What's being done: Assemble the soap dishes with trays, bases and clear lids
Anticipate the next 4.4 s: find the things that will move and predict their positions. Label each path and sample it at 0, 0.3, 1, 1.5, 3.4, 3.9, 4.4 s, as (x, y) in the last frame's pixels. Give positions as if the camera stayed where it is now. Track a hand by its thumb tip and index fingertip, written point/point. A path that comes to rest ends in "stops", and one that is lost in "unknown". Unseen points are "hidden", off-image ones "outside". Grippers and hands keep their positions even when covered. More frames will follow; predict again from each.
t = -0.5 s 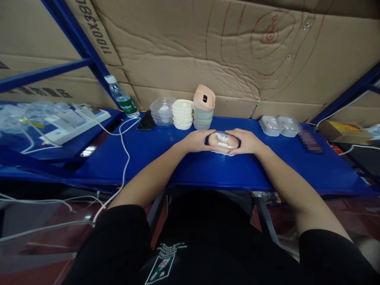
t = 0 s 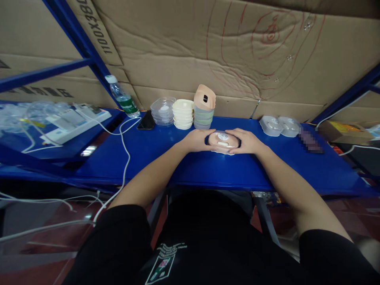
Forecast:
pink soap dish with clear lid: (223, 142) (223, 141) (222, 141) (222, 142) hidden (302, 145) (302, 145)
left hand: (217, 150)/(216, 131) (217, 150)/(216, 131) (216, 150)/(215, 130) (216, 150)/(216, 130) (214, 148)/(215, 135) (214, 143)/(216, 135) (169, 106)/(164, 102)
right hand: (227, 154)/(224, 131) (227, 155)/(223, 132) (227, 156)/(223, 131) (224, 149)/(217, 138) unknown

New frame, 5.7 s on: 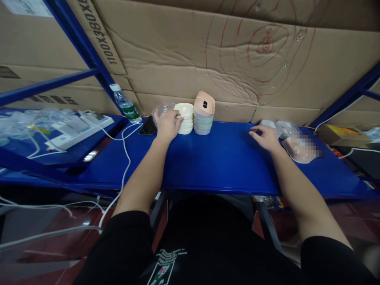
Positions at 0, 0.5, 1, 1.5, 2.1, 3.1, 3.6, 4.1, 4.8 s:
cream soap tray: (184, 109) (177, 100) (190, 106) (223, 136) (222, 147) stops
left hand: (181, 118)/(181, 116) (174, 110)/(173, 112) (177, 120)/(177, 118) (215, 134)/(212, 137) (171, 110)/(167, 109) (166, 115)/(166, 116) (169, 117)/(168, 116) (190, 115)/(185, 105) (200, 114)/(200, 107)
right hand: (250, 132)/(249, 130) (248, 133)/(248, 131) (235, 143)/(244, 116) (226, 149)/(228, 129) (231, 156)/(221, 145) (227, 156)/(220, 145) stops

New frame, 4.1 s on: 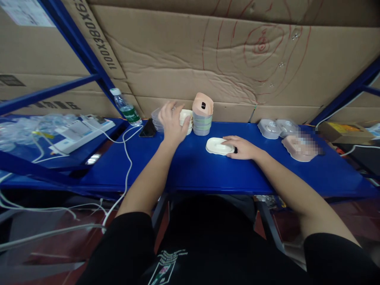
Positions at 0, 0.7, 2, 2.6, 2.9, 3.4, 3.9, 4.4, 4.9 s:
pink slotted soap dish base: (203, 105) (202, 104) (226, 130) (220, 137) (221, 142) stops
left hand: (189, 116)/(184, 106) (199, 115)/(199, 108) (215, 130)/(211, 137) (213, 134)/(213, 135) (214, 141)/(214, 140) (216, 144)/(214, 145) (217, 144)/(215, 144) (216, 142)/(214, 143) (216, 144)/(216, 138)
right hand: (227, 156)/(220, 145) (227, 155)/(221, 144) (229, 145)/(240, 116) (225, 151)/(229, 130) (226, 158)/(227, 133) (228, 161)/(226, 136) stops

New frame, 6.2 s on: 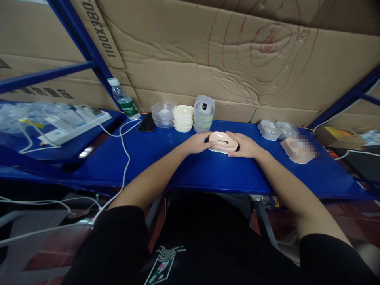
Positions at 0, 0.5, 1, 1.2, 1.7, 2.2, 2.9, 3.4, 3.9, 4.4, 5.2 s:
pink slotted soap dish base: (223, 142) (223, 143) (222, 144) (222, 143) (222, 143) (222, 144) (222, 143) (222, 143) (222, 143) (219, 149) (218, 151)
clear plastic lid: (163, 110) (163, 110) (163, 110) (163, 110) (165, 109) (166, 108) (165, 109) (162, 101) (135, 82) (208, 116) (219, 140)
left hand: (215, 143)/(216, 138) (216, 144)/(217, 138) (215, 145)/(214, 134) (206, 129)/(207, 126) (172, 113)/(167, 112) (166, 112)/(166, 113) (167, 112)/(166, 114) (164, 108)/(164, 108) (130, 93)/(140, 92) (184, 103)/(192, 114) (212, 124)/(213, 127)

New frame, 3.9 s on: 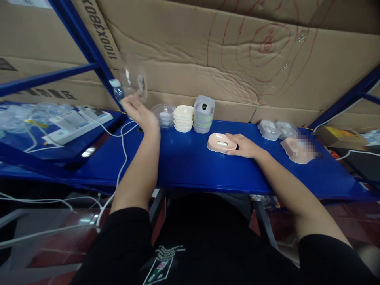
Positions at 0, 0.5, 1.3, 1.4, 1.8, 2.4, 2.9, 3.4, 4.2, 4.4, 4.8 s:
pink slotted soap dish base: (221, 143) (219, 148) (217, 151) (218, 151) (218, 150) (219, 149) (219, 149) (219, 148) (232, 144) (243, 142) (265, 147)
clear plastic lid: (135, 82) (207, 116) (218, 140) (219, 140) (218, 143) (219, 145) (219, 145) (219, 144) (233, 140) (244, 138) (266, 143)
left hand: (130, 93)/(140, 93) (184, 103)/(191, 114) (212, 124)/(213, 127) (213, 128)/(213, 127) (213, 147)/(212, 137) (210, 158)/(212, 139) (210, 157)/(213, 135) (210, 156)/(214, 137) (210, 149)/(211, 134) stops
right hand: (226, 155)/(223, 134) (226, 160)/(220, 136) (225, 155)/(224, 129) (226, 155)/(224, 130) (226, 156)/(222, 136) (227, 155)/(222, 137) (227, 158)/(224, 139) (228, 158)/(224, 139) (229, 148)/(228, 139) (239, 140)/(241, 131) (262, 143)/(270, 137)

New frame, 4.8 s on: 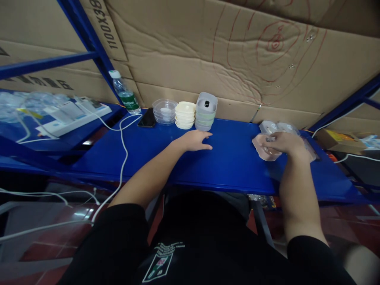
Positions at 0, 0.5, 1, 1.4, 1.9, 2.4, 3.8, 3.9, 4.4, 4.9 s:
pink slotted soap dish base: (266, 147) (276, 151) (279, 150) stops
clear plastic lid: (267, 143) (277, 146) (279, 146) stops
cream soap tray: (185, 108) (185, 108) (185, 108) (185, 108) (187, 107) (187, 107) (221, 141) (221, 142) stops
left hand: (211, 148)/(212, 134) (211, 149)/(212, 135) (211, 146)/(212, 132) (204, 124)/(204, 120) (187, 118)/(188, 114) (187, 116)/(187, 114) (214, 132)/(210, 135) (212, 135)/(208, 138) (212, 138)/(209, 138) (201, 114)/(199, 102)
right hand: (262, 143)/(270, 138) (266, 144)/(274, 138) (269, 143)/(279, 134) (241, 139)/(242, 127) (234, 144)/(233, 136) (241, 138)/(241, 132) (228, 155)/(225, 130) (228, 155)/(225, 131) (229, 154)/(222, 137) (225, 156)/(221, 138)

